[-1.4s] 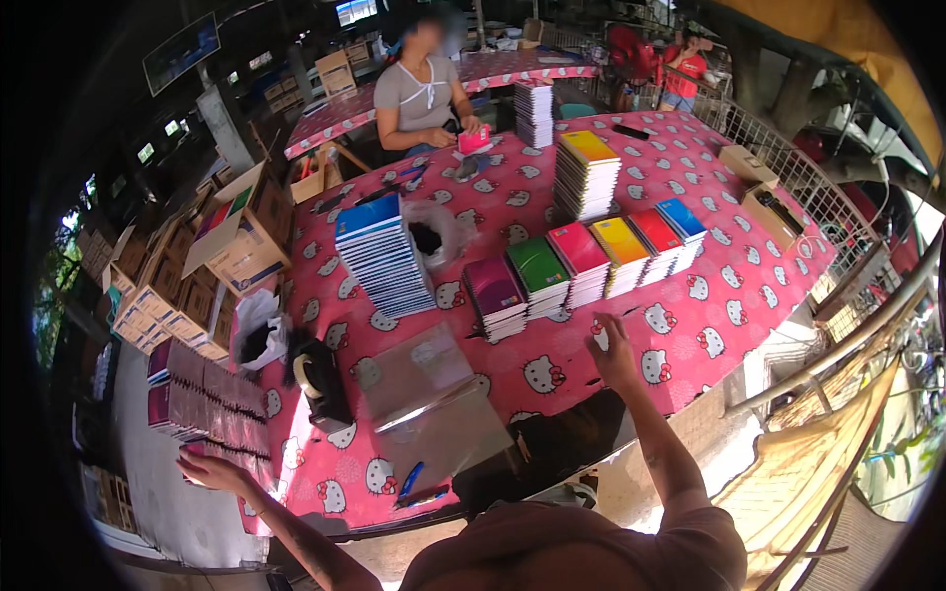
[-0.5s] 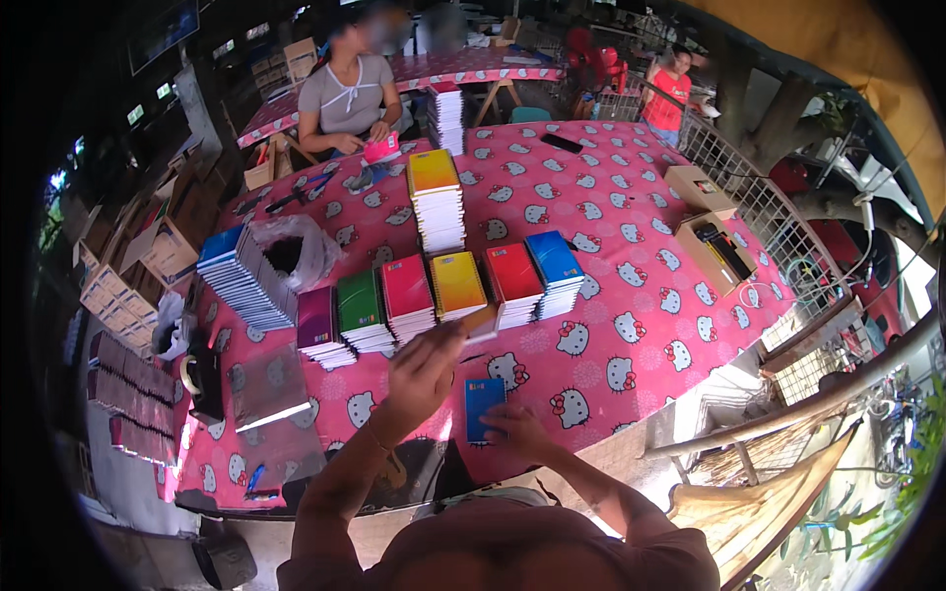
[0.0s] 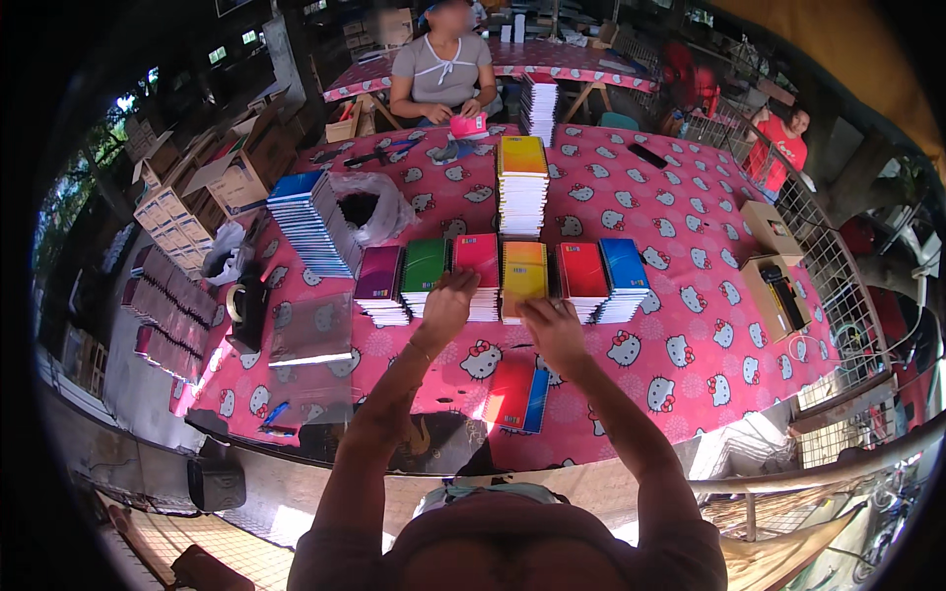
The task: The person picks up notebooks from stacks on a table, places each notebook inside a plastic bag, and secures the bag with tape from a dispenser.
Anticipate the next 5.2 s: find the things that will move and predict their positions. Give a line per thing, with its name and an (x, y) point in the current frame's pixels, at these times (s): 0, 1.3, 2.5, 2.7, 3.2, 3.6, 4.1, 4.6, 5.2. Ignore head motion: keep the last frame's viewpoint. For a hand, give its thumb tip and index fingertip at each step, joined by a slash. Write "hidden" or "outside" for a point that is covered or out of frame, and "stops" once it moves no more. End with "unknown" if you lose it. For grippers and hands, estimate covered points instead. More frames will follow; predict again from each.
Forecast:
bundle of assorted spiral notebooks: hidden (517, 394) (516, 394) (497, 386) (460, 405) (445, 412) (398, 407) (402, 414) (401, 418)
left hand: (466, 295)/(474, 267) (476, 293)/(482, 269) (496, 394)/(490, 369) (485, 392)/(488, 380) (441, 404)/(451, 396) (415, 418)/(427, 402) (400, 426)/(396, 380) (400, 442)/(398, 395) (393, 442)/(400, 394)
right hand: (524, 326)/(520, 308) (528, 307)/(521, 285) (546, 387)/(556, 378) (496, 372)/(505, 363) (489, 379)/(521, 370) (452, 404)/(461, 394) (418, 432)/(445, 385) (380, 437)/(431, 397) (388, 439)/(420, 405)

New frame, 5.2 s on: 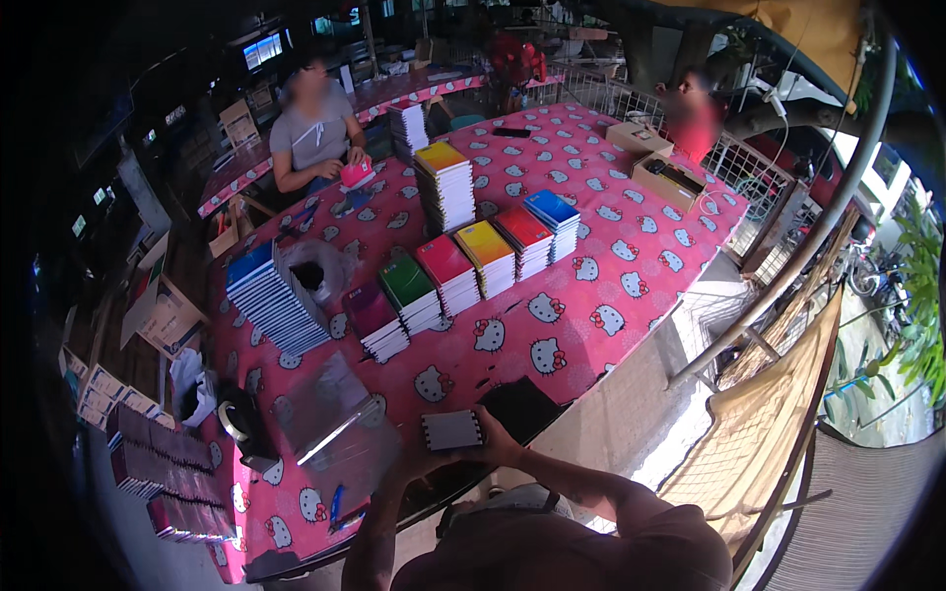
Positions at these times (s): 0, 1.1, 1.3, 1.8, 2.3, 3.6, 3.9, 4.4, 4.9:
bundle of assorted spiral notebooks: (452, 430) (346, 437) (347, 427) stops
left hand: (460, 457)/(435, 413) (325, 430)/(336, 433) (329, 419)/(336, 428) (321, 422)/(332, 447) (339, 495)/(329, 490) (303, 402)/(301, 395) (330, 388)/(329, 384) (324, 383)/(320, 378) (341, 429)/(341, 428)
right hand: (455, 456)/(461, 406) (396, 449)/(375, 400) (402, 451)/(383, 398) (376, 415)/(377, 410) (407, 464)/(403, 456) (348, 471)/(334, 442) (352, 473)/(334, 443) stops

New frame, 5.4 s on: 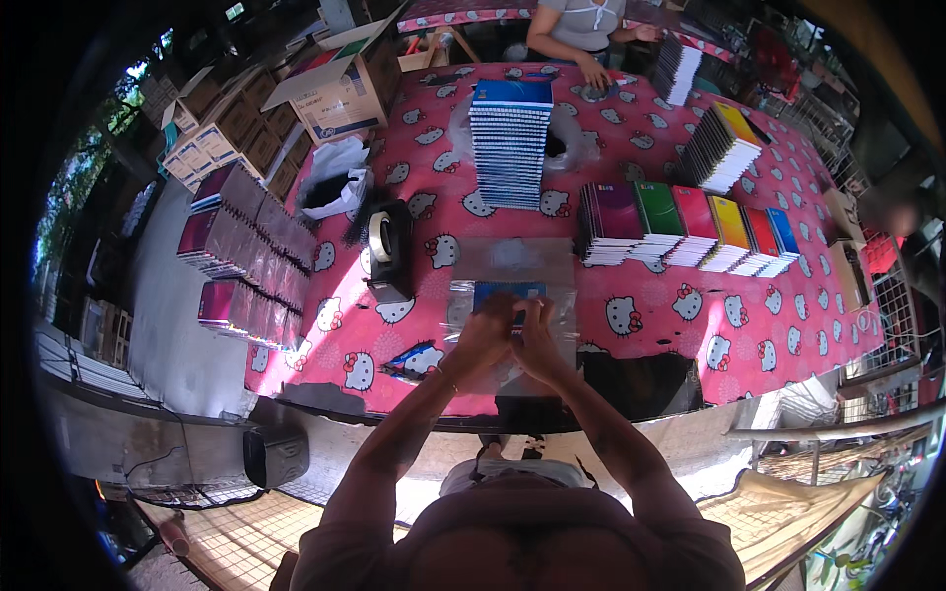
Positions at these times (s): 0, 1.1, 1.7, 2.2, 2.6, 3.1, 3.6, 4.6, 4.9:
bundle of assorted spiral notebooks: (508, 304) (503, 307) (502, 305) (512, 305) (502, 318) (506, 319) (503, 323) (511, 324) (507, 314)
clear plastic wrapping bag: (510, 309) (499, 310) (504, 309) (512, 307) (495, 321) (491, 321) (489, 324) (509, 325) (506, 315)
left hand: (519, 328)/(523, 303) (370, 297)/(370, 300) (499, 325)/(479, 323) (477, 320)/(481, 301) (371, 281)/(368, 277) (374, 293)/(372, 292) (400, 301)/(398, 292) (516, 297)/(522, 282) (508, 289)/(502, 253)
right hand: (514, 334)/(521, 304) (527, 336)/(524, 319) (513, 338)/(515, 316) (542, 253)/(534, 271) (525, 319)/(520, 298) (497, 320)/(496, 294) (486, 332)/(489, 298) (521, 352)/(513, 319) (526, 316)/(525, 281)

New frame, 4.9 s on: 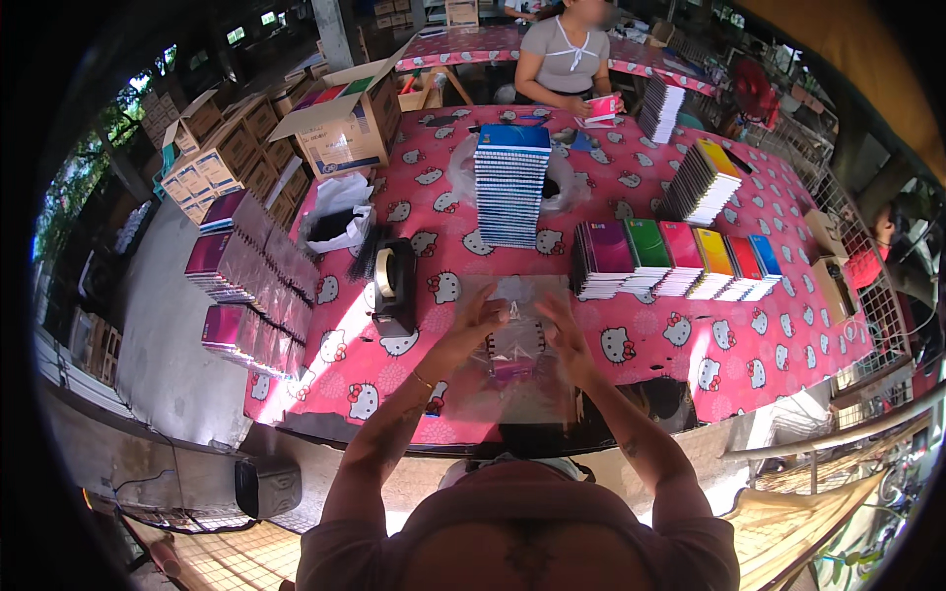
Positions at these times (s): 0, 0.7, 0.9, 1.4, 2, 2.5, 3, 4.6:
bundle of assorted spiral notebooks: (514, 344) (515, 357) (516, 353) (514, 350) (521, 348) (516, 349) (527, 350) (524, 362)
left hand: (517, 320)/(510, 287) (512, 362)/(519, 333) (515, 348)/(516, 324) (509, 339)/(506, 319) (385, 321)/(385, 318) (516, 323)/(514, 314) (531, 349)/(527, 300) (367, 338)/(364, 338)
right hand: (533, 345)/(532, 313) (528, 363)/(522, 342) (524, 358)/(525, 339) (523, 342)/(526, 317) (526, 337)/(531, 319) (525, 338)/(535, 311) (549, 346)/(548, 339) (492, 376)/(500, 341)

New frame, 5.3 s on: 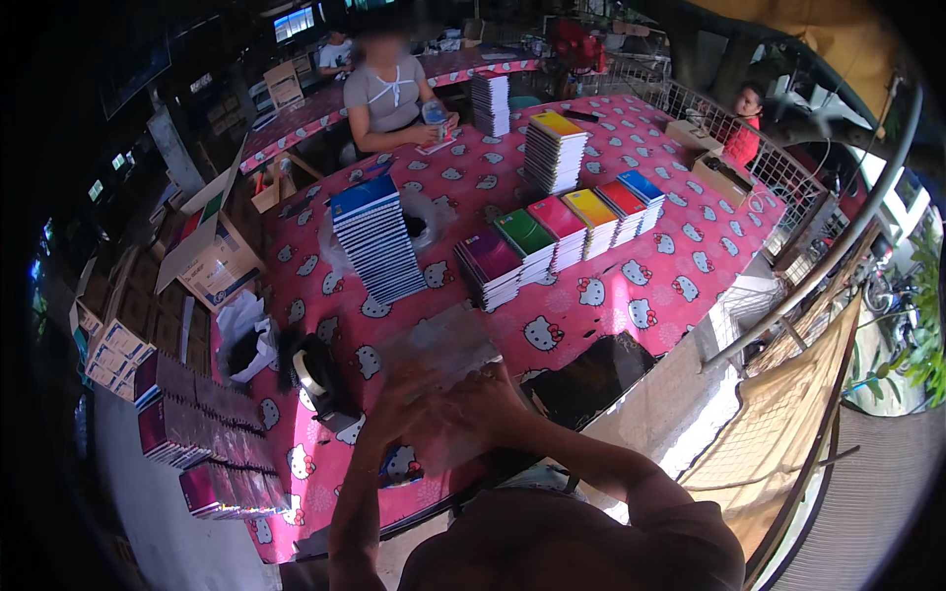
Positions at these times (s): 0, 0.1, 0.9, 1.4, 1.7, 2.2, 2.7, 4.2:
bundle of assorted spiral notebooks: (443, 411) (450, 408) (460, 395) (460, 395) (458, 395) (461, 404) (460, 385) (467, 387)
clear plastic wrapping bag: (443, 411) (450, 408) (460, 395) (460, 395) (458, 395) (455, 402) (457, 386) (459, 388)
left hand: (440, 394)/(440, 379) (434, 405)/(435, 394) (459, 378)/(442, 353) (435, 394)/(430, 371) (430, 388)/(430, 369) (459, 414)/(460, 394) (459, 383)/(445, 371) (329, 409)/(330, 411)
right hand: (450, 419)/(451, 399) (458, 416)/(457, 390) (479, 433)/(453, 402) (456, 378)/(439, 363) (445, 376)/(433, 359) (473, 408)/(458, 391) (469, 384)/(459, 355) (474, 377)/(468, 355)

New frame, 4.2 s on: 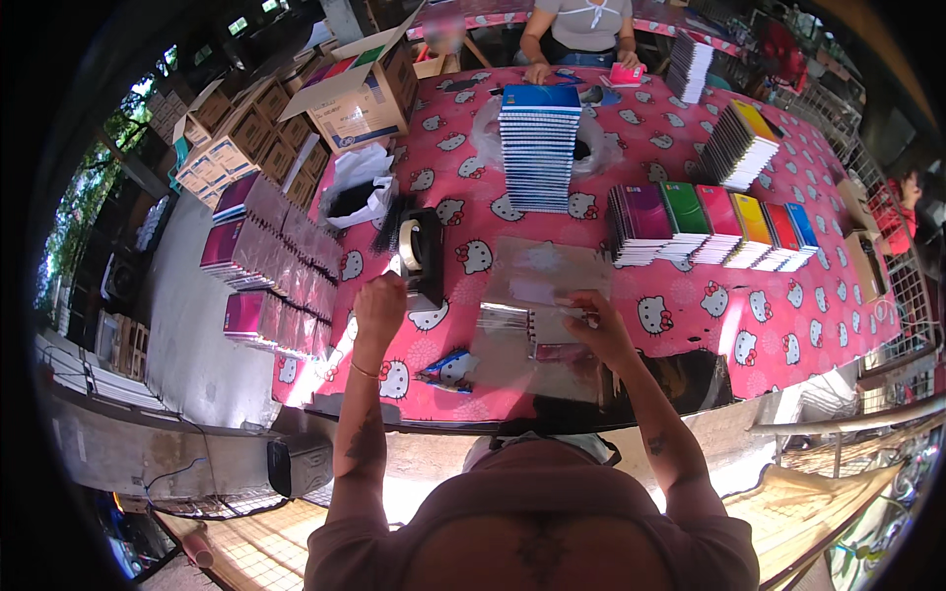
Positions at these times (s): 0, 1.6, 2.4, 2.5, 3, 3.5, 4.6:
bundle of assorted spiral notebooks: (556, 329) (414, 341) (217, 256) (225, 246) (247, 247) stops
clear plastic wrapping bag: (547, 327) (414, 341) (217, 256) (225, 246) (247, 247) stops
blue spiral notebook: hidden (802, 226) (802, 226) (802, 226) (802, 226) (798, 227) (753, 330)
red spiral notebook: hidden (780, 225) (780, 225) (780, 225) (780, 225) (776, 222) (744, 341)
pink spiral notebook: hidden hidden hidden hidden (725, 207) (725, 207) (741, 335)
left hand: (407, 291)/(407, 293) (395, 345)/(358, 320) (248, 249)/(201, 243) (263, 244)/(207, 236) (496, 205)/(459, 159) (763, 249)/(775, 236) (748, 292)/(730, 291)
right hand: (566, 323)/(570, 298) (592, 345)/(586, 327) (603, 358)/(601, 352) (610, 359)/(608, 354) (746, 296)/(760, 273) (794, 266)/(795, 256) (771, 254)/(773, 236)

